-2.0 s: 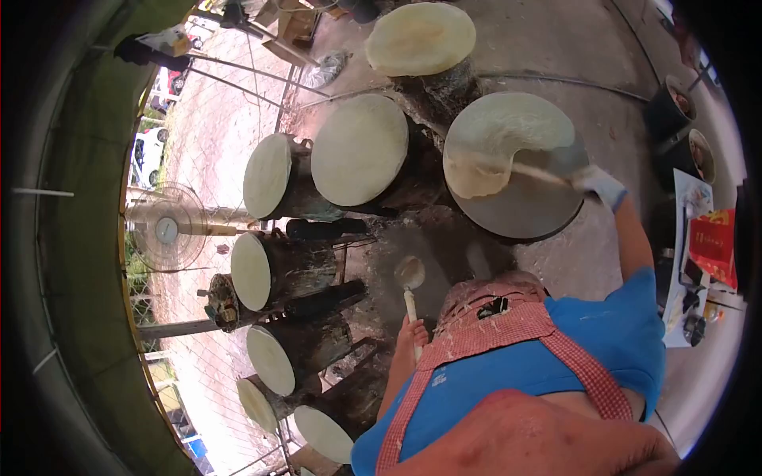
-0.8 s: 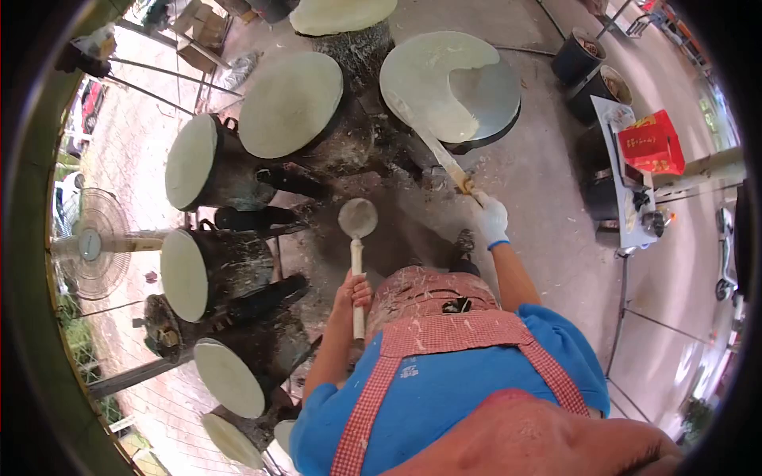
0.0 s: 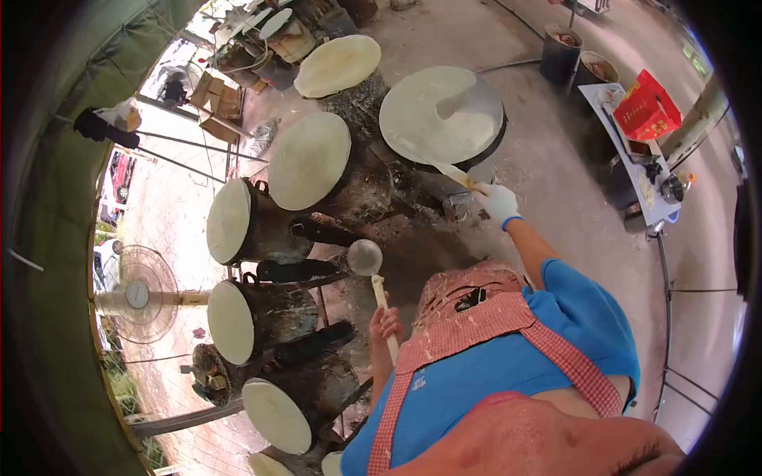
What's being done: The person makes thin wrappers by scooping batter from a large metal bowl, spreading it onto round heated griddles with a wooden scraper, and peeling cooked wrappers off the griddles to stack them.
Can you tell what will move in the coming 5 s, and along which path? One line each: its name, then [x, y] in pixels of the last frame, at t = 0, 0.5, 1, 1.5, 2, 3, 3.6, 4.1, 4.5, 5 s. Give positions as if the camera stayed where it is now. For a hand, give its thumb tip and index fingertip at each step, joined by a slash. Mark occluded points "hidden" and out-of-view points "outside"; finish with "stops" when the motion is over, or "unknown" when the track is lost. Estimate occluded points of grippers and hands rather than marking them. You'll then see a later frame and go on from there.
metal ladle with pale handle: [380, 292] [396, 276] [416, 260] [388, 269] [385, 256] [393, 205] [333, 283] [319, 369] [311, 377] [308, 377]
long wooden scraper: [450, 171] [489, 135] [478, 81] [494, 127] [479, 116] [435, 170] [315, 234] [255, 319] [241, 319] [268, 320]
left hand: [379, 308]/[388, 292] [397, 294]/[395, 303] [417, 274]/[413, 287] [393, 284]/[391, 293] [383, 264]/[382, 280] [395, 216]/[398, 218] [340, 286]/[341, 286] [324, 368]/[330, 371] [317, 379]/[318, 380] [313, 378]/[314, 376]
right hand: [479, 189]/[483, 184] [511, 177]/[512, 175] [500, 104]/[503, 105] [501, 161]/[499, 158] [501, 131]/[501, 128] [488, 212]/[485, 196] [363, 220]/[363, 214] [276, 295]/[269, 290] [258, 298]/[248, 297] [271, 280]/[266, 282]

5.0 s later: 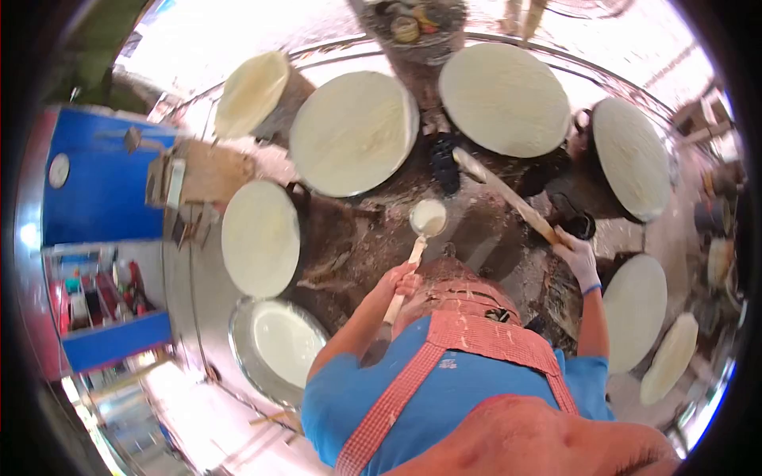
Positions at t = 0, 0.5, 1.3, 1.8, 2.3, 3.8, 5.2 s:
metal ladle with pale handle: [416, 252] [432, 284] [385, 320] [403, 327] [384, 327] [335, 305] [301, 369]
long wooden scraper: [510, 196] [574, 254] [368, 215] [372, 218] [276, 80] [180, 58] [250, 235]
thin round wrapper: [354, 133] [354, 133] [354, 133] [347, 134] [321, 104] [254, 54] [251, 94]
left hand: [414, 264]/[416, 262] [431, 292]/[433, 292] [386, 331]/[384, 346] [408, 336]/[412, 348] [391, 338]/[394, 349] [344, 314]/[342, 307] [317, 375]/[308, 364]
right hand: [558, 249]/[560, 229] [615, 264]/[614, 258] [424, 179]/[413, 167] [396, 154]/[390, 148] [339, 66]/[340, 59] [198, 38]/[203, 35] [263, 200]/[260, 193]

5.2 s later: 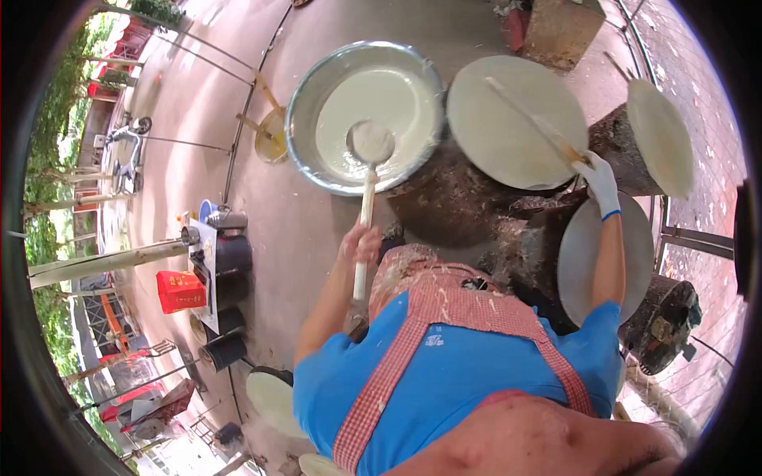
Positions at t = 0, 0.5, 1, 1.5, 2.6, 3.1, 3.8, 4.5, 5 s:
metal ladle with pale handle: [368, 196] [345, 164] [232, 115] [275, 128] [619, 264] [663, 226] [546, 211] [518, 215] [480, 233]
long wooden scraper: [536, 121] [385, 159] [354, 117] [373, 156] [603, 328] [619, 312] [620, 284] [634, 284] [612, 278]
left hand: [365, 225]/[375, 204] [350, 172]/[344, 177] [230, 124]/[236, 113] [274, 126]/[259, 141] [607, 274]/[618, 259] [636, 231]/[660, 221] [516, 216]/[542, 204] [497, 242]/[509, 210] [465, 262]/[470, 232]
right hand: [579, 163]/[583, 153] [414, 185]/[432, 185] [387, 179]/[404, 164] [397, 219]/[410, 217] [563, 357]/[569, 356] [594, 322]/[594, 315] [584, 307]/[586, 303] [615, 327]/[613, 319] [603, 323]/[598, 320]

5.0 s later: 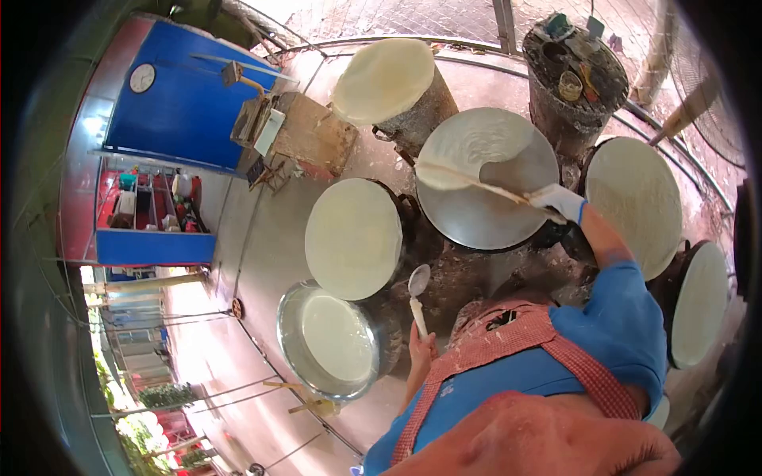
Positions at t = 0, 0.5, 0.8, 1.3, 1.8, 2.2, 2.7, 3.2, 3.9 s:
metal ladle with pale handle: [418, 313] [414, 326] [414, 336] [411, 350] [391, 354] [379, 376] [397, 362] [420, 356] [427, 352]
long wooden scraper: [486, 187] [482, 198] [470, 193] [491, 217] [467, 266] [466, 266] [515, 251] [547, 214] [502, 212]
left hand: [433, 334]/[416, 319] [431, 343]/[414, 330] [428, 353]/[412, 341] [425, 366]/[409, 351] [393, 373]/[393, 361] [379, 397]/[387, 380] [391, 381]/[400, 369] [413, 373]/[414, 380] [423, 364]/[420, 372]
right hand: [533, 200]/[532, 204] [547, 199]/[539, 198] [533, 188]/[535, 188] [557, 208]/[556, 209] [491, 306]/[496, 296] [488, 296]/[493, 289] [527, 290]/[532, 284] [553, 249]/[559, 244] [521, 245]/[522, 239]

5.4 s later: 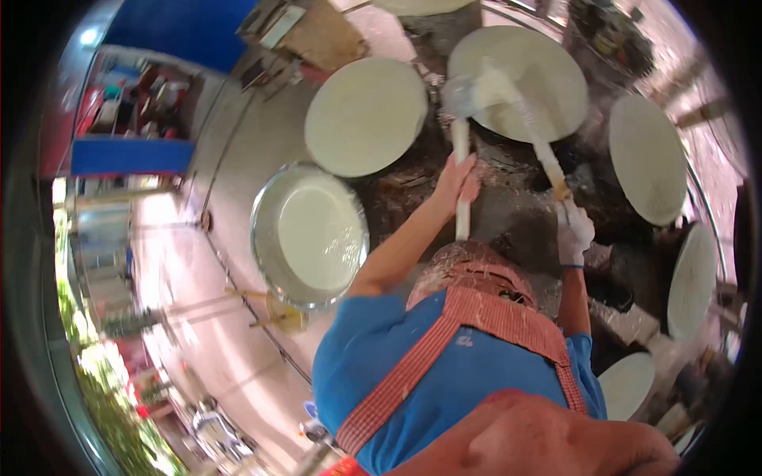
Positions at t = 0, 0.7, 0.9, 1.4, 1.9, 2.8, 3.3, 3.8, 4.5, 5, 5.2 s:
metal ladle with pale handle: [461, 145] [577, 263] [595, 288] [614, 252] [631, 260] [622, 264] [631, 247] [627, 273] [627, 338] [597, 307] [562, 311]
long wooden scraper: [538, 140] [623, 267] [649, 283] [697, 230] [676, 332] [685, 233] [737, 261] hidden outside [621, 461] [677, 363]
thin round wrapper: [692, 281] [692, 281] [692, 281] [692, 281] [692, 281] [694, 283] [708, 288] [697, 389] [597, 458] [604, 459] [604, 459]
left hand: [474, 158]/[469, 157] [566, 259]/[577, 271] [589, 282]/[593, 295] [609, 253]/[604, 254] [626, 260]/[625, 262] [618, 268]/[617, 269] [627, 251]/[624, 249] [619, 270]/[617, 267] [622, 332]/[619, 342] [589, 312]/[589, 316] [560, 319]/[564, 314]
right hand: [558, 201]/[563, 193] [594, 326]/[597, 330] [622, 332]/[623, 338] [679, 280]/[685, 285] [660, 355]/[665, 355] [676, 283]/[680, 290] [727, 304]/[726, 304] [687, 427]/[685, 429] [566, 472]/[563, 468] [609, 454]/[600, 455] [663, 370]/[660, 368]

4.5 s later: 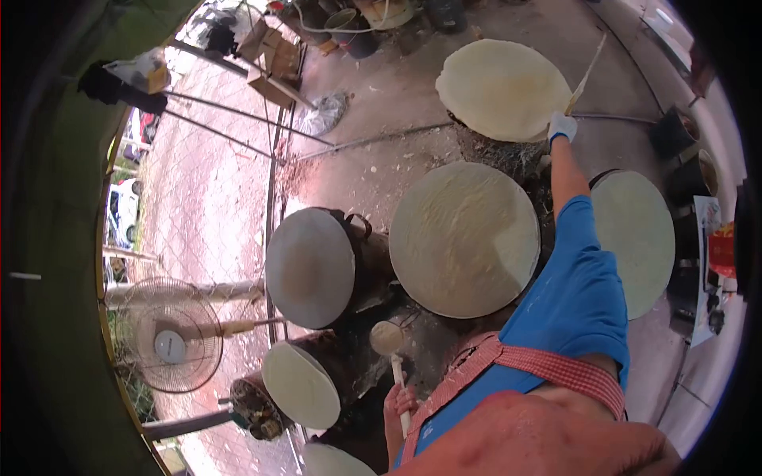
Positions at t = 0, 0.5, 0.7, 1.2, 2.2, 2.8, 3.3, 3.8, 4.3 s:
metal ladle with pale handle: [396, 369] [410, 394] [428, 445] outside hidden outside [308, 378] [276, 280] [268, 321]
long wooden scraper: [585, 79] [468, 74] [347, 219] outside outside outside [366, 298] [323, 270] [289, 262]
left hand: [397, 387]/[405, 379] [417, 401]/[421, 394] [432, 446]/[429, 439] outside unknown
right hand: [557, 115]/[557, 120] [487, 111]/[501, 108] [372, 229]/[377, 221] outside outside outside [446, 310]/[453, 298] [353, 287]/[357, 279] [314, 275]/[314, 266]

